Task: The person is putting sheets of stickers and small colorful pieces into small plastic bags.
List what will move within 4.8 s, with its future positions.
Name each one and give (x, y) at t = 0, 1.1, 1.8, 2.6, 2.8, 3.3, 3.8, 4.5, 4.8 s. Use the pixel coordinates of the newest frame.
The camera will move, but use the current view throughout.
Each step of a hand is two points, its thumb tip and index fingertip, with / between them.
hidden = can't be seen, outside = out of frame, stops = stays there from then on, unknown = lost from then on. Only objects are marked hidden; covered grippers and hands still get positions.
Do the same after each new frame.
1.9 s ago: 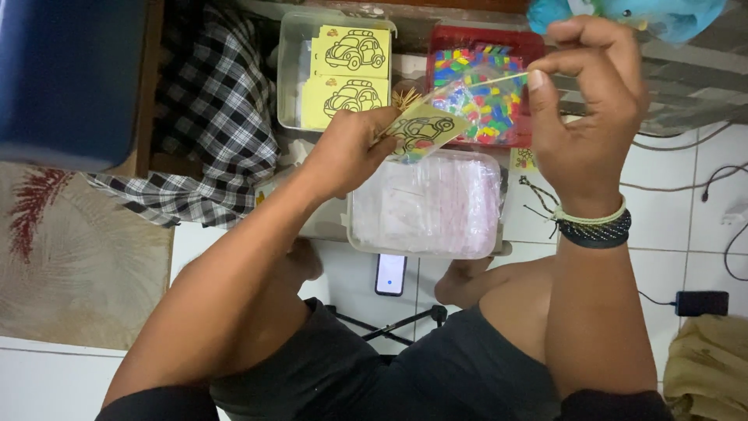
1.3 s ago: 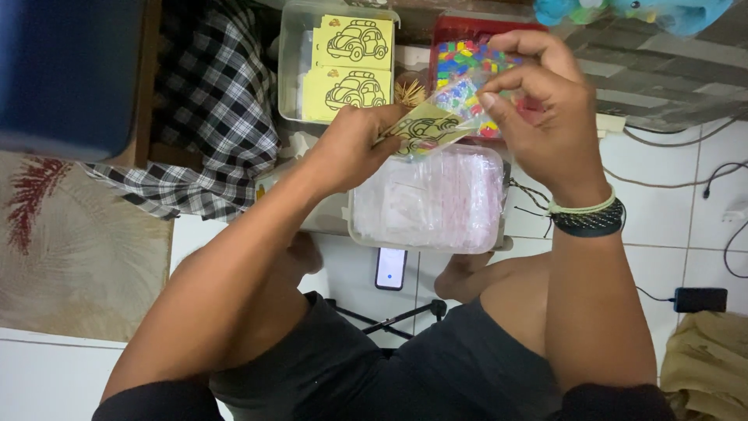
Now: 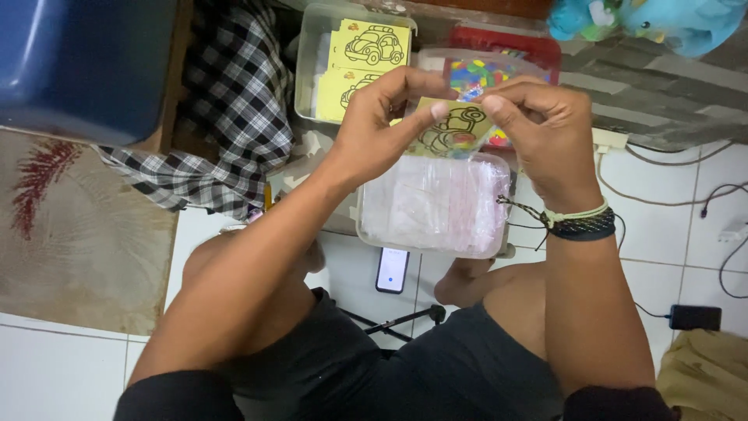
clear bag with yellow car sheet and colorful pieces: (453, 126) (463, 100) (460, 91) (460, 110) (454, 111) (445, 121) (458, 140) (451, 132) (459, 118)
left hand: (440, 113)/(446, 97) (435, 96)/(429, 104) (411, 88)/(414, 43) (425, 108)/(430, 53) (412, 105)/(427, 84) (412, 105)/(416, 98) (420, 120)/(417, 114) (416, 105)/(414, 100) (410, 86)/(410, 74)
right hand: (488, 108)/(482, 109) (478, 102)/(477, 99) (485, 95)/(481, 103) (475, 109)/(471, 96) (476, 107)/(472, 97) (470, 104)/(471, 105) (485, 96)/(481, 101) (489, 92)/(490, 89) (484, 109)/(489, 97)

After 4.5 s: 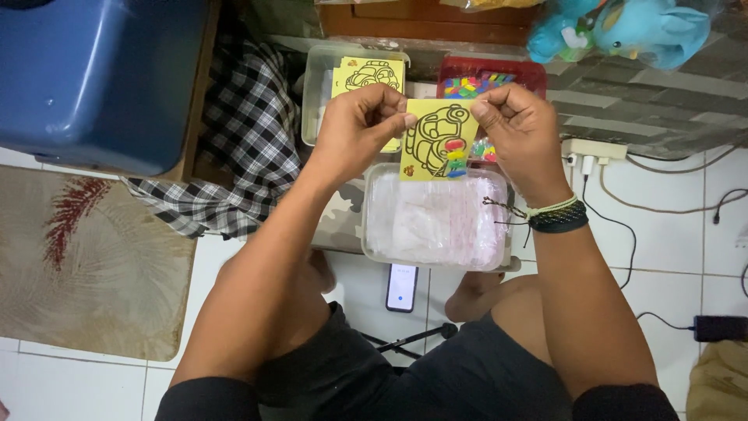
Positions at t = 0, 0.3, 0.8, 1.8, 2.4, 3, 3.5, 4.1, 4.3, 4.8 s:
clear bag with yellow car sheet and colorful pieces: (437, 139) (443, 126) (450, 120) (475, 116) (624, 170) (554, 205) (544, 202) stops
left hand: (409, 120)/(407, 115) (402, 103)/(402, 92) (400, 94)/(396, 94) (419, 118)/(420, 105) (381, 199)/(391, 169) (349, 201)/(349, 174) (352, 208)/(361, 180) (391, 220)/(395, 195) (392, 215)/(394, 198) (392, 212)/(399, 198)
right hand: (475, 105)/(476, 103) (471, 121)/(475, 110) (475, 112)/(482, 108) (501, 115)/(507, 109) (599, 192)/(601, 188) (541, 236)/(548, 225) (512, 248)/(518, 233) (555, 207)/(555, 197) (603, 153)/(607, 132) (450, 193)/(443, 172)

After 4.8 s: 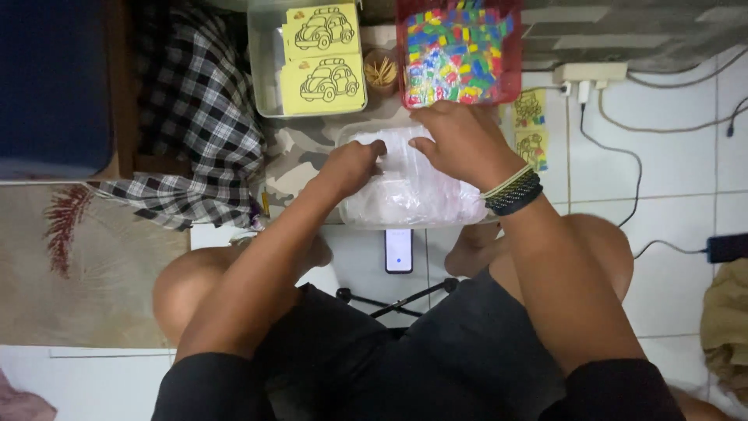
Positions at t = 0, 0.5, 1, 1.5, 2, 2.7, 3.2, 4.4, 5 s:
small clear plastic bag: hidden (392, 145) (388, 97) (401, 132) (408, 135) (396, 161) (394, 126) (290, 44) (263, 30)
left hand: (375, 171)/(381, 155) (377, 157)/(380, 157) (363, 124)/(369, 127) (378, 142)/(377, 136) (376, 134)/(375, 135) (379, 140)/(379, 141) (374, 127)/(374, 125) (254, 59)/(248, 52) (239, 60)/(228, 51)
right hand: (422, 141)/(413, 119) (415, 164)/(407, 119) (420, 79)/(418, 72) (427, 111)/(425, 108) (436, 95)/(434, 86) (406, 135)/(405, 126) (415, 105)/(415, 103) (359, 94)/(355, 85) (361, 96)/(360, 73)

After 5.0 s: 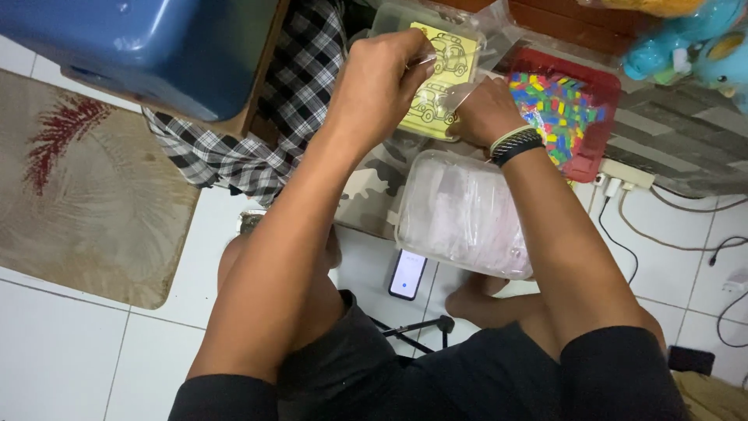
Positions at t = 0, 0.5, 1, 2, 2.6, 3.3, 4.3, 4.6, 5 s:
small clear plastic bag: (467, 56) (475, 53) (511, 42) (532, 139) (543, 125) (551, 123) (553, 124) (542, 130) (537, 131)
yellow car sticker sheet: (429, 108) (429, 108) (535, 132) (615, 91) (611, 92) (658, 91) (599, 102) (572, 118) (529, 131)
wooden toothpick: hidden hidden hidden hidden hidden hidden (687, 127) (670, 131) hidden
left hand: (425, 71)/(421, 60) (433, 65)/(425, 56) (454, 76)/(454, 70) (510, 142)/(515, 137) (508, 145)/(515, 136) (512, 152)/(520, 138) (514, 151)/(521, 142) (508, 152)/(515, 137) (501, 149)/(503, 138)
right hand: (454, 131)/(462, 110) (477, 102)/(479, 105) (578, 136)/(594, 110) (670, 123)/(690, 126) (667, 120)/(686, 114) (704, 115)/(729, 109) (655, 120)/(688, 93) (636, 125)/(656, 110) (588, 137)/(608, 122)

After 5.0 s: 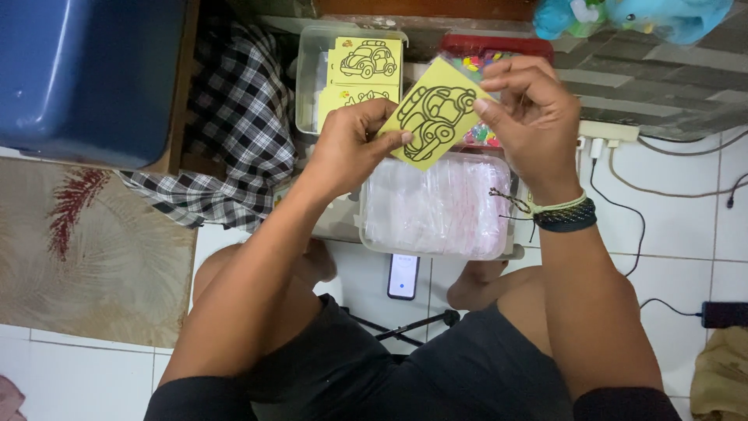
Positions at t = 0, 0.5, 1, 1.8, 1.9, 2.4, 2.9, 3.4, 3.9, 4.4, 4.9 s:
small clear plastic bag: (432, 115) (421, 127) (433, 135) (401, 103) (388, 102) (381, 85) (407, 91) (433, 117) (433, 129) (438, 108) (441, 115)
yellow car sticker sheet: (435, 115) (404, 148) (421, 151) (388, 111) (377, 108) (374, 90) (395, 106) (415, 129) (422, 140) (422, 126) (424, 132)
small packet of colorful pieces: hidden hidden hidden hidden hidden hidden (516, 59) (469, 91) (440, 131) (429, 131) (429, 138)
wooden toothpick: hidden hidden hidden hidden hidden hidden (571, 76) hidden hidden hidden (514, 80)
left hand: (405, 138)/(404, 128) (401, 136)/(401, 125) (402, 159)/(408, 147) (363, 120)/(355, 115) (352, 116)/(341, 114) (350, 102)/(337, 101) (372, 113)/(358, 111) (388, 136)/(396, 120) (397, 146)/(398, 135) (401, 134)/(402, 128) (402, 138)/(407, 129)
right hand: (479, 108)/(486, 91) (442, 146)/(443, 126) (455, 126)/(457, 121) (502, 84)/(498, 70) (501, 100)/(494, 95) (496, 106)/(495, 108) (538, 74)/(545, 62) (494, 101)/(493, 94) (465, 127)/(456, 113) (551, 58)/(546, 29) (530, 75)/(553, 65)

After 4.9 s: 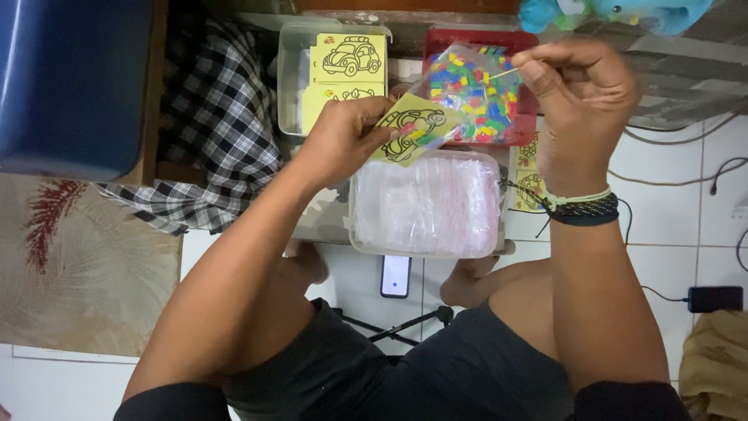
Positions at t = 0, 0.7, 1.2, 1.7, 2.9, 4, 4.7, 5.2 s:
small clear plastic bag: (430, 110) (429, 118) (428, 129) (431, 111) (431, 114) (424, 109) (422, 111) (407, 96)
yellow car sticker sheet: (413, 129) (417, 135) (421, 138) (422, 128) (426, 129) (415, 131) (418, 129) (406, 114)
small packet of colorful pieces: (418, 134) (422, 140) (425, 146) (426, 136) (425, 144) (416, 151) (419, 149) (411, 137)
wooden toothpick: (506, 72) (469, 92) hidden hidden hidden hidden hidden hidden
left hand: (390, 136)/(394, 125) (392, 143)/(386, 138) (400, 147)/(395, 138) (403, 136)/(406, 128) (411, 113)/(417, 101) (388, 98)/(379, 59) (406, 106)/(414, 85) (387, 98)/(392, 75)
right hand: (523, 67)/(547, 56) (483, 86)/(489, 75) (449, 106)/(459, 98) (483, 77)/(478, 52) (458, 104)/(454, 99) (458, 96)/(454, 116) (466, 82)/(456, 105) (445, 107)/(440, 75)

